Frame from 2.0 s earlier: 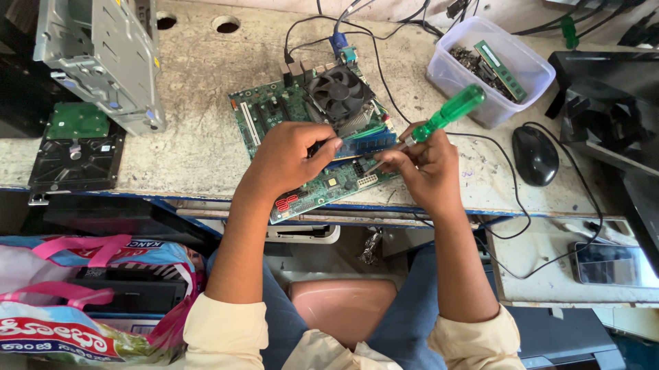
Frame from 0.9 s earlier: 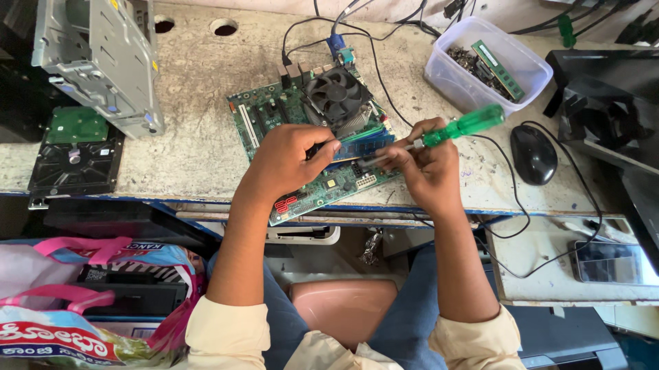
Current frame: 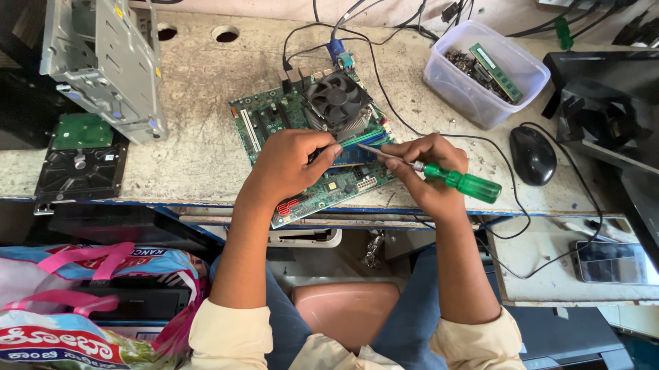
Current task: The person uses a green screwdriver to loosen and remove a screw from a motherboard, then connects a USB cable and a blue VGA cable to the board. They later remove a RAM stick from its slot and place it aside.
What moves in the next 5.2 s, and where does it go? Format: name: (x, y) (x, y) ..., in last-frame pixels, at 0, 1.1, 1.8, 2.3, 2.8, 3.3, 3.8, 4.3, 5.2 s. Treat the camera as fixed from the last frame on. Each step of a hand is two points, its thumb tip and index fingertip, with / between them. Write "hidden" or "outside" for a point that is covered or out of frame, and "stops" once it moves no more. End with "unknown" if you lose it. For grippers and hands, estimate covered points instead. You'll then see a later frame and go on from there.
green-handled screwdriver: (439, 174) (438, 184) (454, 179) (472, 164) (467, 145) (464, 141) (476, 145) (430, 173) (421, 189)
blue RAM stick: (356, 153) (357, 154) (356, 154) (359, 151) (359, 152) (358, 152) (359, 149) (363, 157) (360, 176)
left hand: (340, 150)/(329, 153) (339, 150)/(330, 154) (338, 151)/(328, 153) (335, 143)/(314, 154) (335, 143)/(317, 154) (334, 144)/(316, 153) (336, 143)/(323, 151) (344, 154)/(338, 141) (332, 153)/(342, 149)
right hand: (391, 160)/(410, 160) (395, 169)/(412, 174) (407, 158)/(426, 161) (421, 152)/(424, 144) (420, 143)/(416, 143) (415, 145)/(411, 149) (434, 137)/(426, 137) (388, 157)/(391, 143) (375, 184)/(386, 173)

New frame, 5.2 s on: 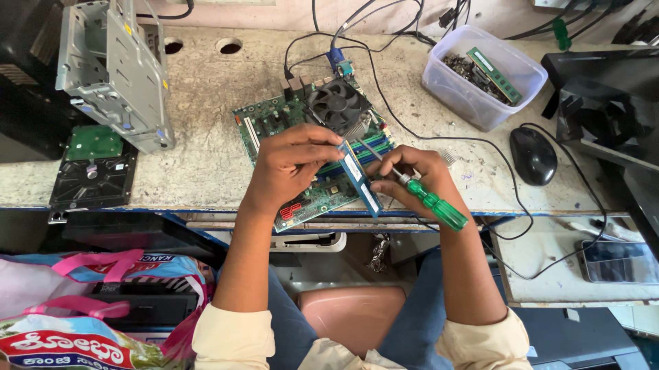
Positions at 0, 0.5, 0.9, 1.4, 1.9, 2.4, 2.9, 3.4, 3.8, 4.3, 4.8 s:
green-handled screwdriver: (418, 190) (411, 197) (438, 185) (450, 174) (460, 159) (429, 184) (431, 173) (437, 175) (438, 177) (442, 178) (440, 184)
blue RAM stick: (358, 178) (363, 191) (382, 165) (368, 151) (356, 161) stops
left hand: (331, 156)/(339, 153) (347, 170)/(353, 155) (361, 197)/(349, 174) (341, 162)/(333, 164) stops
right hand: (373, 186)/(384, 175) (370, 195)/(386, 188) (391, 169)/(412, 170) (413, 145)/(426, 139) (416, 148)/(403, 145) (387, 165)/(384, 155) (380, 171)/(378, 159) (391, 165)/(387, 168) (389, 165)/(388, 166) (394, 166)/(394, 155) (393, 180)/(391, 170)

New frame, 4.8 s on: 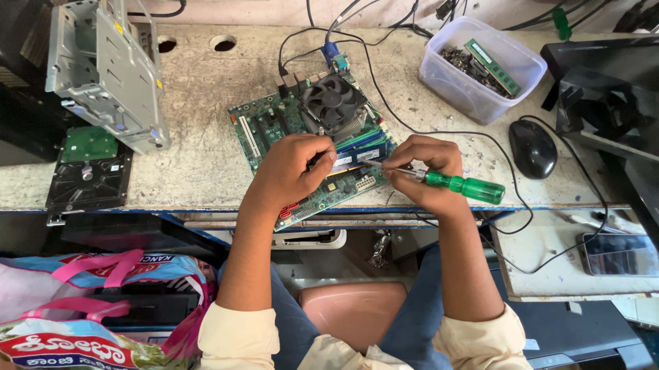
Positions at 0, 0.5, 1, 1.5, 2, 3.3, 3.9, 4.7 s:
green-handled screwdriver: (439, 179) (442, 170) (445, 168) (445, 165) (453, 161) (438, 172) (442, 168) (385, 89)
right hand: (391, 176)/(388, 165) (395, 171)/(391, 161) (398, 167)/(395, 158) (398, 165)/(396, 157) (405, 156)/(404, 151) (388, 171)/(387, 162) (399, 147)/(401, 138) (395, 99)/(409, 104)

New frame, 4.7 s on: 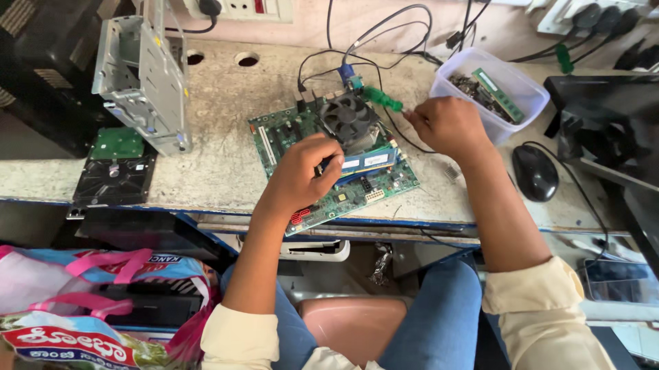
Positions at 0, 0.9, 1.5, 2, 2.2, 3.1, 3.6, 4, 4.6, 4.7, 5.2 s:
blue RAM stick: (361, 162) (365, 161) (369, 158) (416, 81) (420, 101) (392, 123) (361, 148) (350, 171) (353, 171) (356, 167) (364, 163)
left hand: (341, 162)/(335, 162) (343, 163)/(341, 160) (347, 163)/(345, 155) (353, 162)/(348, 141) (350, 159)/(346, 144) (336, 148)/(338, 139) (331, 144)/(334, 136) (331, 143)/(330, 143) (341, 166)/(336, 161) (342, 170)/(337, 165) (350, 173)/(338, 170)
right hand: (406, 115)/(419, 121) (392, 157)/(388, 149) (387, 164)/(383, 150) (415, 104)/(419, 95) (428, 102)/(424, 91) (397, 126)/(404, 105) (379, 154)/(379, 144) (372, 168)/(365, 162) (373, 172)/(364, 166) (380, 163)/(371, 157) (402, 169)/(386, 155)

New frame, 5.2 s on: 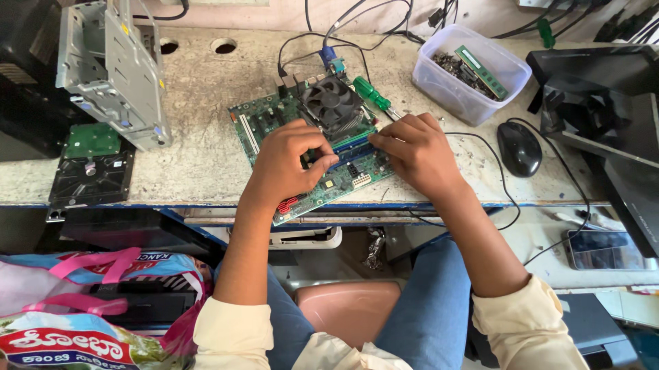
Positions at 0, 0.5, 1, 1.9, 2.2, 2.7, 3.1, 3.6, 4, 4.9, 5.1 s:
left hand: (336, 161)/(324, 158) (335, 164)/(321, 161) (333, 164)/(323, 160) (304, 178)/(322, 159) (304, 178)/(320, 154) (303, 181)/(312, 154) (307, 178)/(314, 156) (307, 175)/(313, 159) (309, 176)/(316, 161) (261, 130)/(254, 118) (258, 130)/(255, 127)
right hand: (389, 154)/(372, 141) (388, 157)/(372, 146) (390, 156)/(373, 142) (404, 145)/(395, 140) (395, 143)/(388, 134) (323, 174)/(320, 158) (327, 178)/(320, 161) (366, 167)/(365, 149) (401, 162)/(393, 145) (370, 184)/(373, 169) (378, 178)/(380, 163)

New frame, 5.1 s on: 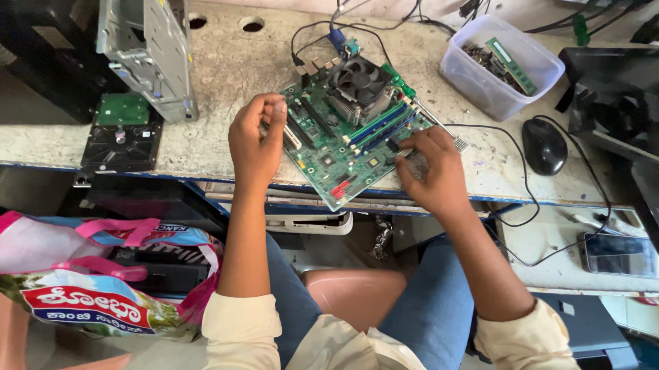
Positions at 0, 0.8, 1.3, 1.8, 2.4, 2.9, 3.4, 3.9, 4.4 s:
green motherboard with CPU fan: (346, 127) (354, 124) (359, 125) (358, 128) (371, 134) stops
left hand: (285, 104)/(281, 101) (279, 114)/(285, 123) (308, 138)/(312, 116) (302, 150)/(310, 128) (340, 181)/(340, 172) (347, 189)/(350, 180) (350, 183)/(352, 175) (341, 175)/(344, 168) (343, 179)/(349, 171)
right hand: (399, 161)/(403, 147) (415, 139)/(413, 132) (418, 144)/(414, 134) (425, 135)/(425, 132) (430, 129)/(430, 122) (419, 138)/(421, 133) stops

